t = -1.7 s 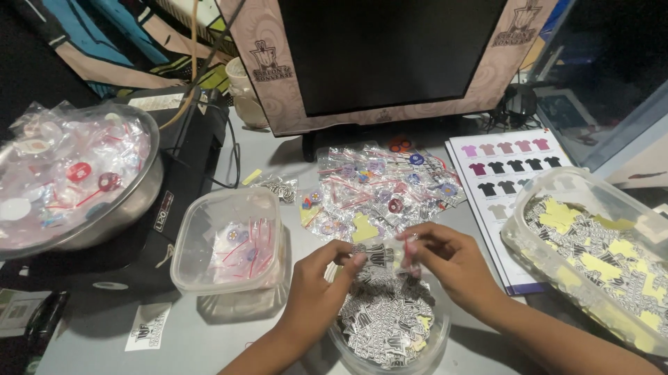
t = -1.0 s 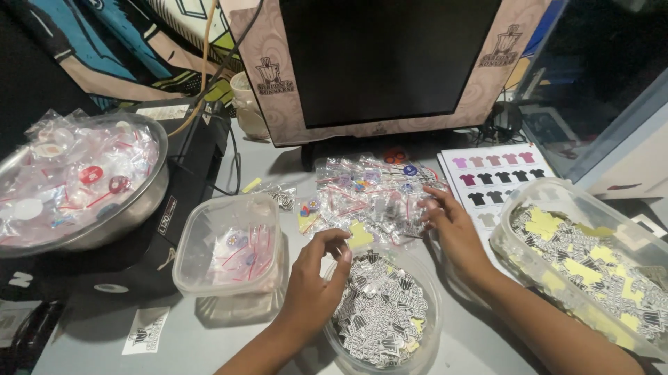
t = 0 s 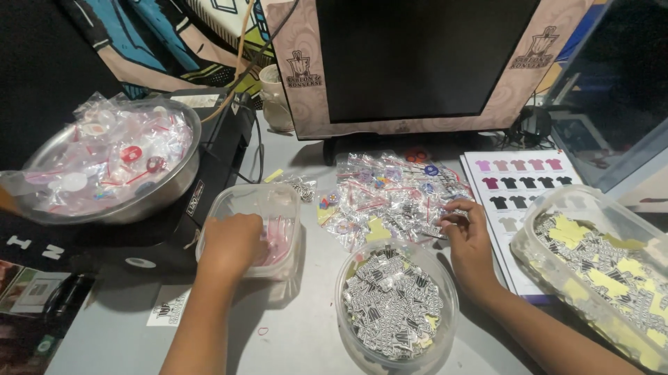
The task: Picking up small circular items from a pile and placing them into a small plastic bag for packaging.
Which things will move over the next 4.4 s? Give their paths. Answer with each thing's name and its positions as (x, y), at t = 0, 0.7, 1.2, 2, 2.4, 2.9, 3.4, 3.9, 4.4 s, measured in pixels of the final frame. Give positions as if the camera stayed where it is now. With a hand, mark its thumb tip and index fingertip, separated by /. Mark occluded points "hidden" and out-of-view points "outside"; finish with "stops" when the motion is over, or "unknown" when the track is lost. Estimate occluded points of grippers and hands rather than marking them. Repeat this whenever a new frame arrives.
small clear zip bag with red stripe: (259, 248) (335, 225) (391, 266) (398, 273) (401, 282) (394, 276) (384, 276) (389, 279) (389, 265)
left hand: (260, 243)/(253, 241) (331, 226)/(331, 218) (386, 266)/(384, 249) (394, 285)/(382, 281) (406, 311)/(399, 272) (404, 302)/(402, 255) (400, 294)/(395, 256) (399, 294)/(398, 260) (401, 286)/(390, 253)
right hand: (444, 226)/(446, 212) (433, 230)/(434, 221) (408, 258)/(404, 261) (410, 266)/(405, 259) (409, 264)/(402, 270) (406, 272)/(405, 258) (404, 294)/(406, 275) (402, 292)/(396, 283) (407, 275)/(401, 272)

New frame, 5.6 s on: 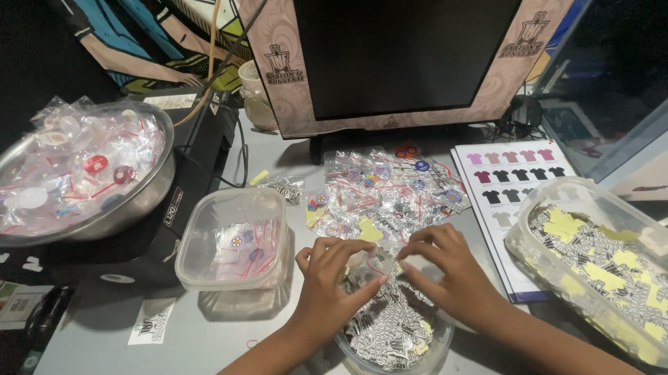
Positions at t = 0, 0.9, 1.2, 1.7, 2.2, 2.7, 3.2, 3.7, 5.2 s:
small clear zip bag with red stripe: (369, 266) (366, 263) (368, 263) (380, 273) (377, 271) (387, 277) (396, 282) (398, 287) (387, 270)
left hand: (385, 282)/(376, 253) (384, 281)/(373, 249) (383, 281)/(374, 248) (390, 291)/(386, 258) (385, 283)/(382, 254) (393, 291)/(388, 260) (399, 296)/(395, 271) (405, 294)/(398, 271) (395, 284)/(387, 254)
right hand: (401, 271)/(399, 260) (417, 260)/(419, 261) (415, 255)/(414, 256) (403, 274)/(405, 256) (405, 266)/(399, 264) (404, 270)/(405, 247) (397, 279)/(388, 260) (402, 278)/(409, 280) (410, 262)/(407, 252)

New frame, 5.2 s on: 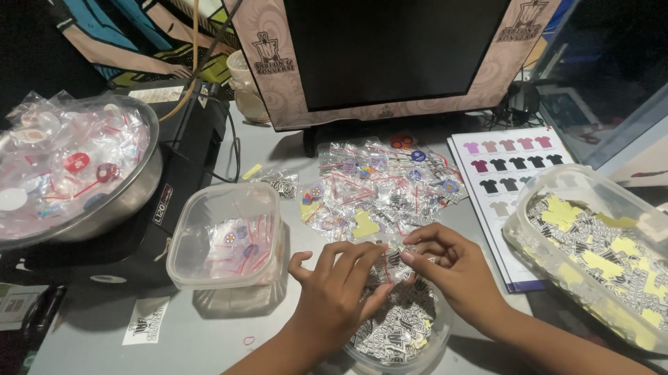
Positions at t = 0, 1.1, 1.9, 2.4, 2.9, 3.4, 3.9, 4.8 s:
small clear zip bag with red stripe: (382, 266) (394, 282) (386, 274) (399, 287) (400, 286) (374, 269) (365, 259) (369, 262)
black-and-white logo sticker: (395, 261) (399, 278) (391, 273) hidden hidden hidden hidden hidden
left hand: (391, 279)/(382, 249) (404, 298)/(398, 262) (396, 289)/(385, 253) (413, 303)/(401, 265) (411, 304)/(401, 266) (392, 289)/(379, 250) (382, 276)/(371, 239) (383, 281)/(377, 245)
right hand: (405, 257)/(403, 246) (394, 274)/(400, 274) (402, 263)/(383, 265) (397, 286)/(414, 286) (395, 287)/(408, 289) (402, 262)/(385, 259) (388, 282)/(390, 276) (405, 255)/(410, 231)

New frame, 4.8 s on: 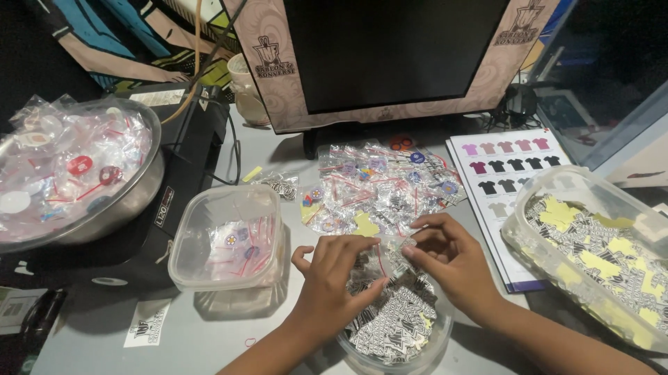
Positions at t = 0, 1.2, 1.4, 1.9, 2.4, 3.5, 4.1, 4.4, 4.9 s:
small clear zip bag with red stripe: (371, 262) (378, 266) (380, 267) (383, 270) (386, 276) (386, 281) (388, 284) (390, 289) (386, 264)
black-and-white logo sticker: (400, 253) (394, 263) (394, 264) (391, 267) hidden hidden hidden hidden hidden
left hand: (384, 281)/(377, 246) (387, 282)/(383, 250) (387, 282)/(383, 252) (387, 283)/(386, 254) (394, 283)/(397, 253) (387, 281)/(387, 277) (385, 282)/(382, 278) (388, 284)/(384, 281) (375, 269)/(377, 244)
right hand: (406, 256)/(410, 231) (397, 259)/(397, 257) (396, 260)/(396, 256) (395, 269)/(394, 242) (399, 268)/(384, 258) (392, 273)/(417, 274) (393, 275)/(410, 273) (393, 285)/(404, 282) (403, 261)/(413, 261)

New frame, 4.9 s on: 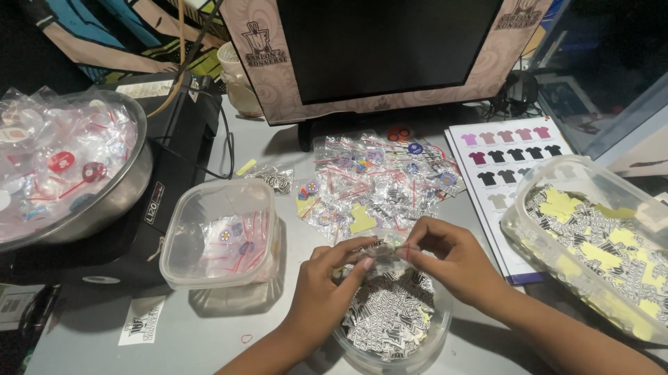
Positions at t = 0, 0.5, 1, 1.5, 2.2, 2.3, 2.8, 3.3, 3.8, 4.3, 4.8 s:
small clear zip bag with red stripe: (382, 259) (382, 263) (386, 272) (383, 266) (394, 249) (420, 210) (401, 197) (396, 198) stops
small clear zip bag with red stripe: hidden hidden hidden hidden hidden hidden hidden hidden (235, 245) (299, 207) (383, 253)
left hand: (371, 264)/(373, 239) (376, 266)/(378, 238) (379, 273)/(382, 246) (374, 267)/(378, 254) (368, 258)/(374, 260) (358, 251)/(367, 240) (353, 258)/(358, 241) (229, 226)/(237, 215) (217, 263)/(219, 255) (290, 223)/(295, 197) (400, 272)/(393, 236)
right hand: (399, 256)/(410, 255) (397, 259)/(399, 262) (396, 266)/(403, 268) (399, 257)/(390, 259) (421, 230)/(411, 230) (451, 199)/(439, 208) (432, 190)/(416, 181) (434, 204)/(437, 185) (431, 209)/(435, 197) (424, 217)/(425, 206) (399, 266)/(388, 255)

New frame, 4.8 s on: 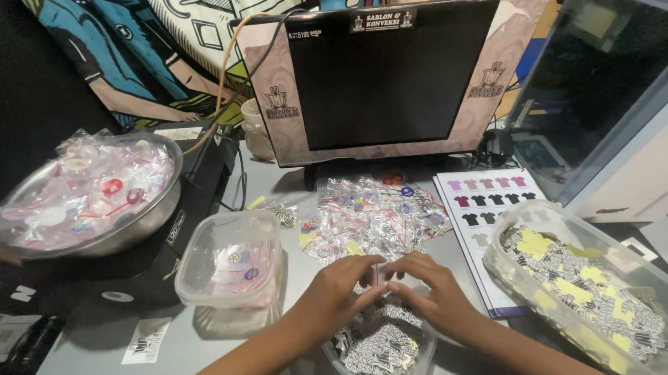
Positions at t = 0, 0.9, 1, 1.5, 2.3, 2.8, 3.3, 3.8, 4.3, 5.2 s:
small clear zip bag with red stripe: (375, 276) (374, 281) (372, 283) (373, 280) (358, 271) (353, 270) (355, 269) (364, 272) (370, 277) (386, 293)
left hand: (389, 292)/(383, 260) (387, 303)/(372, 247) (391, 306)/(376, 258) (389, 297)/(376, 265) (376, 285)/(367, 256) (371, 278)/(364, 255) (372, 281)/(366, 256) (377, 290)/(371, 261) (378, 291)/(375, 263) (390, 312)/(387, 279)
right hand: (389, 287)/(380, 279) (394, 279)/(394, 282) (393, 281)/(392, 283) (400, 276)/(400, 280) (375, 309)/(372, 292) (370, 304)/(366, 303) (388, 272)/(386, 276) (385, 272)/(386, 255) (382, 276)/(391, 277) (383, 293)/(390, 292)

